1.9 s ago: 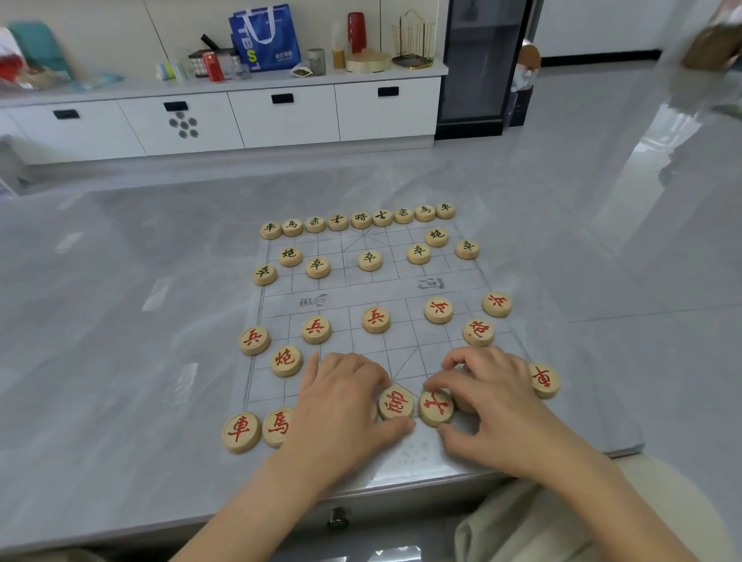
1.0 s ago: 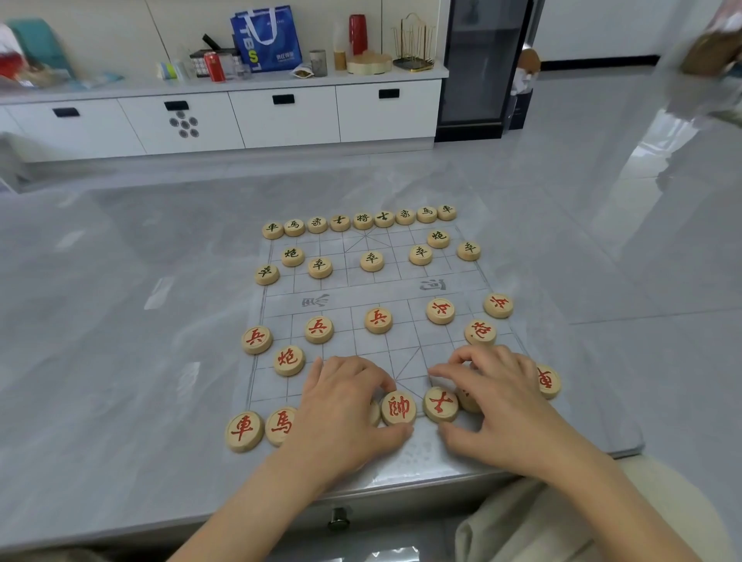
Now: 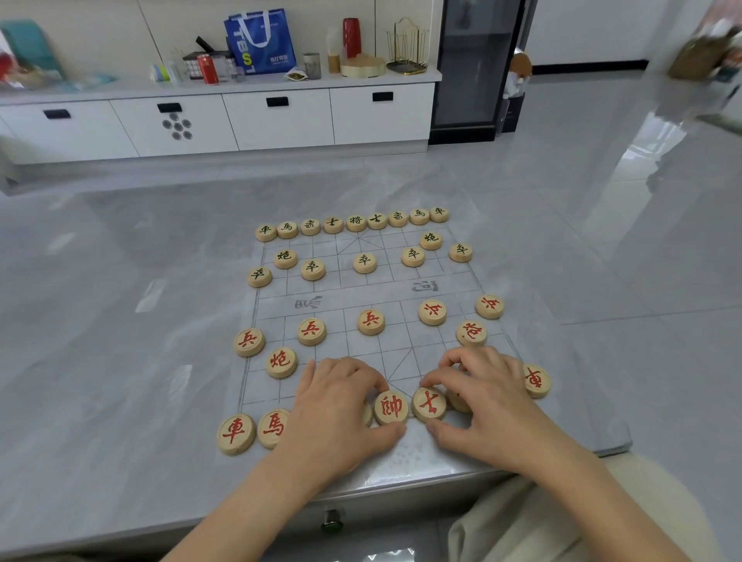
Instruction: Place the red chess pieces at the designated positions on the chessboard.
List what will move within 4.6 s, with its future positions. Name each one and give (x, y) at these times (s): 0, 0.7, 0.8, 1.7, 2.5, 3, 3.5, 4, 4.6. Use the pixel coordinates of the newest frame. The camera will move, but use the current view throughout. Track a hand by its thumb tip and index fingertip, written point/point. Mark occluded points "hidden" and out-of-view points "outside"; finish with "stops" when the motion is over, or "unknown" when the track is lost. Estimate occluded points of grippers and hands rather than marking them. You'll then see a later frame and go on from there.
left hand: (408, 421)/(388, 387) (237, 340)/(248, 341) (211, 338)/(230, 339) (195, 359)/(209, 350) (191, 356)/(202, 348) (187, 360)/(196, 352) (187, 355)/(197, 347) (185, 359)/(195, 350) (199, 362)/(214, 354)
right hand: (427, 420)/(416, 382) (471, 411)/(455, 370) (465, 413)/(453, 365) (507, 407)/(500, 353) (543, 396)/(528, 362) (539, 399)/(539, 358) (549, 399)/(518, 355) (539, 399)/(525, 362) (454, 336)/(472, 314)

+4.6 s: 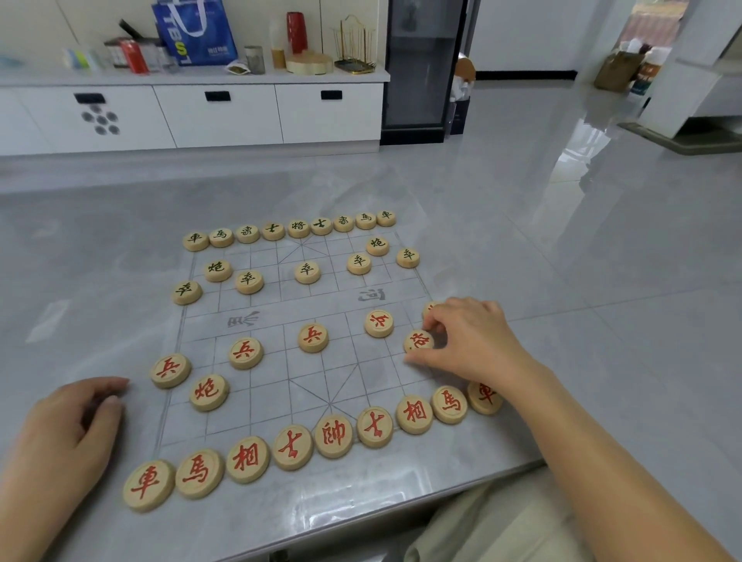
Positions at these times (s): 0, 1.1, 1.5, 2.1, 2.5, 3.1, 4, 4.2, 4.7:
right hand: (400, 348)/(420, 323) (448, 305)/(449, 285) (430, 322)/(435, 290) (433, 318)/(430, 292) (408, 305)/(409, 282) (373, 329)/(375, 292) (374, 333)/(373, 302) (374, 333)/(374, 303) (363, 335)/(365, 287)

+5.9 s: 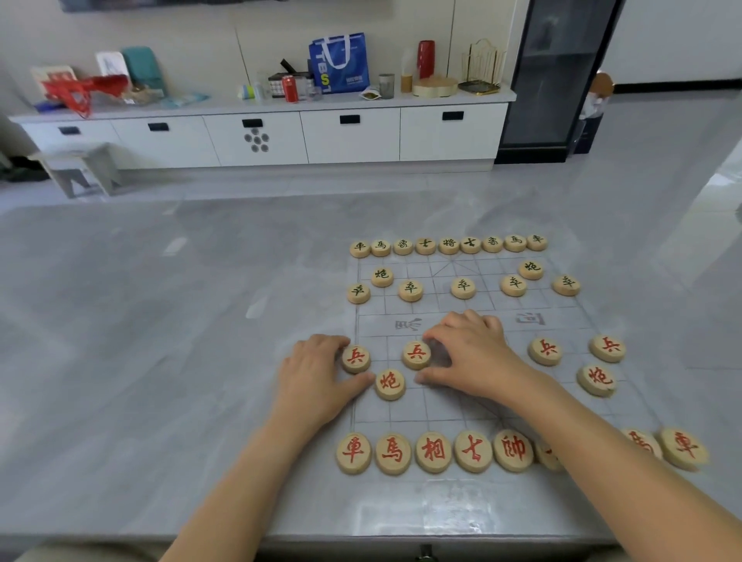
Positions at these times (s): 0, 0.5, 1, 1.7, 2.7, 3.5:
left hand: (373, 365)/(347, 330) (364, 360)/(350, 336) (349, 375)/(341, 343) (361, 480)/(347, 422) (351, 426)/(337, 393) (363, 357)/(348, 336)
right hand: (409, 368)/(417, 329) (409, 360)/(412, 332) (395, 377)/(386, 337) (384, 469)/(383, 411) (414, 403)/(410, 369) (404, 356)/(415, 333)

